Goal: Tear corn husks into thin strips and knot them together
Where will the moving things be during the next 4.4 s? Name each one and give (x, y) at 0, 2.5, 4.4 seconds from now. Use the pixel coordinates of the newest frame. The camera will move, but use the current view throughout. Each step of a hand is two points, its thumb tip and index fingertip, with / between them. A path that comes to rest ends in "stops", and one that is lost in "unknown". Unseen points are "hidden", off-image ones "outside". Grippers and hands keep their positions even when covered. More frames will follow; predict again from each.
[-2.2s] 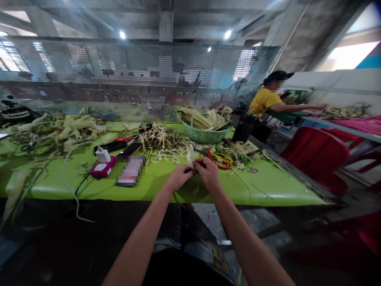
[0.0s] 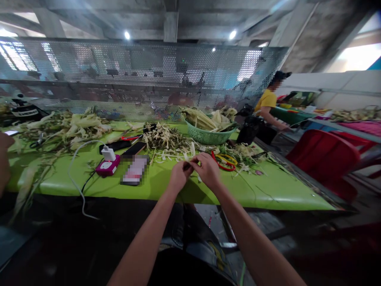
bunch of thin corn husk strips: (190, 161) (200, 160) (197, 160)
right hand: (191, 162)/(191, 164) (201, 160)/(203, 162) (202, 160)/(201, 162)

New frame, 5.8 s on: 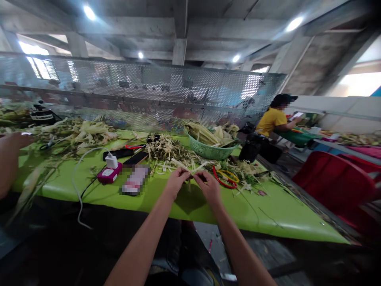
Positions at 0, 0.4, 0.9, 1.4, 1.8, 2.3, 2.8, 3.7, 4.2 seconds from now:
bunch of thin corn husk strips: (192, 174) (190, 175) (196, 175) (189, 172) (185, 171) (183, 171) (192, 174) (189, 176) (193, 174)
left hand: (192, 173)/(190, 174) (191, 171)/(187, 176) (199, 181)/(197, 182) (187, 170)/(185, 171) (186, 168)/(184, 169) (185, 169)/(184, 170) (192, 172)/(189, 174) (192, 175)/(189, 175) (197, 179)/(195, 178)
right hand: (195, 176)/(195, 178) (193, 176)/(194, 180) (198, 173)/(198, 174) (196, 175)/(197, 174) (190, 178)/(188, 173) (186, 182)/(185, 182) (197, 174)/(198, 175) (193, 178)/(191, 176) (196, 175)/(197, 177)

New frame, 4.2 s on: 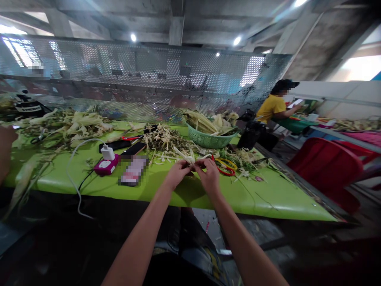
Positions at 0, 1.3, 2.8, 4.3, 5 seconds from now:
bunch of thin corn husk strips: (192, 163) (191, 163) (192, 165) (188, 163) (179, 160)
left hand: (197, 168)/(194, 167) (191, 168)/(190, 170) (191, 169)/(188, 168) (187, 158)/(182, 162) (179, 155)/(179, 160)
right hand: (195, 164)/(196, 166) (192, 166)/(192, 165) (197, 167)/(196, 168) (193, 166)/(192, 160) (181, 164)/(180, 162)

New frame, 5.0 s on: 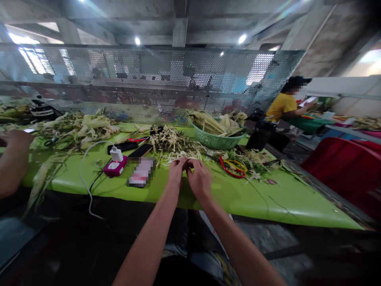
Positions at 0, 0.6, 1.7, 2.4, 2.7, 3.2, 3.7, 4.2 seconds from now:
bunch of thin corn husk strips: (187, 162) (188, 166) (199, 170) (204, 169) (205, 170) (203, 167) (203, 166) (200, 166)
left hand: (187, 157)/(187, 161) (187, 155)/(184, 159) (198, 163)/(194, 169) (204, 167)/(202, 172) (206, 169)/(204, 173) (205, 174)/(206, 177) (201, 165)/(201, 170) (199, 165)/(197, 169)
right hand: (189, 166)/(187, 164) (194, 177)/(194, 178) (202, 169)/(203, 171) (208, 166)/(209, 171) (212, 164)/(214, 168) (204, 166)/(204, 167) (209, 162)/(210, 162) (202, 167)/(203, 169)

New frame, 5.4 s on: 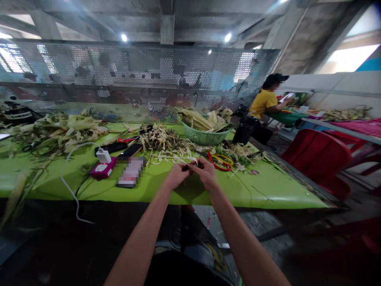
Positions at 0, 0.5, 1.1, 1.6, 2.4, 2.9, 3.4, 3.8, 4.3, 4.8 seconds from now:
left hand: (194, 170)/(195, 171) (191, 164)/(190, 165) (190, 162)/(188, 165) (188, 162)/(186, 161) (189, 162)/(187, 163) (191, 164)/(189, 163) (193, 166)/(190, 166) (194, 168)/(190, 168) (191, 168)/(191, 169) (189, 171)/(190, 171)
right hand: (190, 165)/(191, 165) (195, 158)/(195, 159) (192, 162)/(195, 167) (189, 164)/(190, 165) (190, 166)/(190, 166) (191, 167)/(192, 168) (194, 162)/(195, 165) (193, 163)/(193, 162) (193, 162)/(199, 156) (186, 163)/(186, 165)

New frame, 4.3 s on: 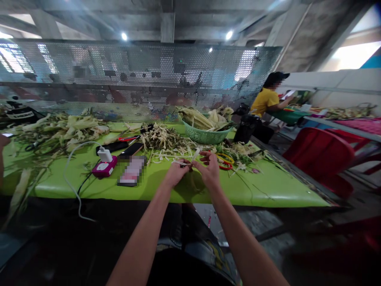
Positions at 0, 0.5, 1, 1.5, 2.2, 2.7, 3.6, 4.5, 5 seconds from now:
bunch of thin corn husk strips: (192, 164) (185, 165) (188, 160) (188, 162) (188, 160) (187, 162) (188, 161) (186, 162) (182, 161)
left hand: (192, 167)/(191, 168) (189, 169)/(190, 170) (191, 162)/(188, 163) (188, 158)/(186, 163) (187, 158)/(189, 161) (188, 158)/(188, 160) (190, 161)/(189, 163) (188, 160)/(185, 161) (184, 158)/(181, 159)
right hand: (193, 160)/(199, 155) (187, 162)/(186, 163) (193, 159)/(194, 156) (192, 161)/(192, 164) (189, 163)/(191, 163) (188, 165)/(190, 162) (190, 162)/(192, 162) (187, 164)/(188, 166) (188, 163)/(189, 155)

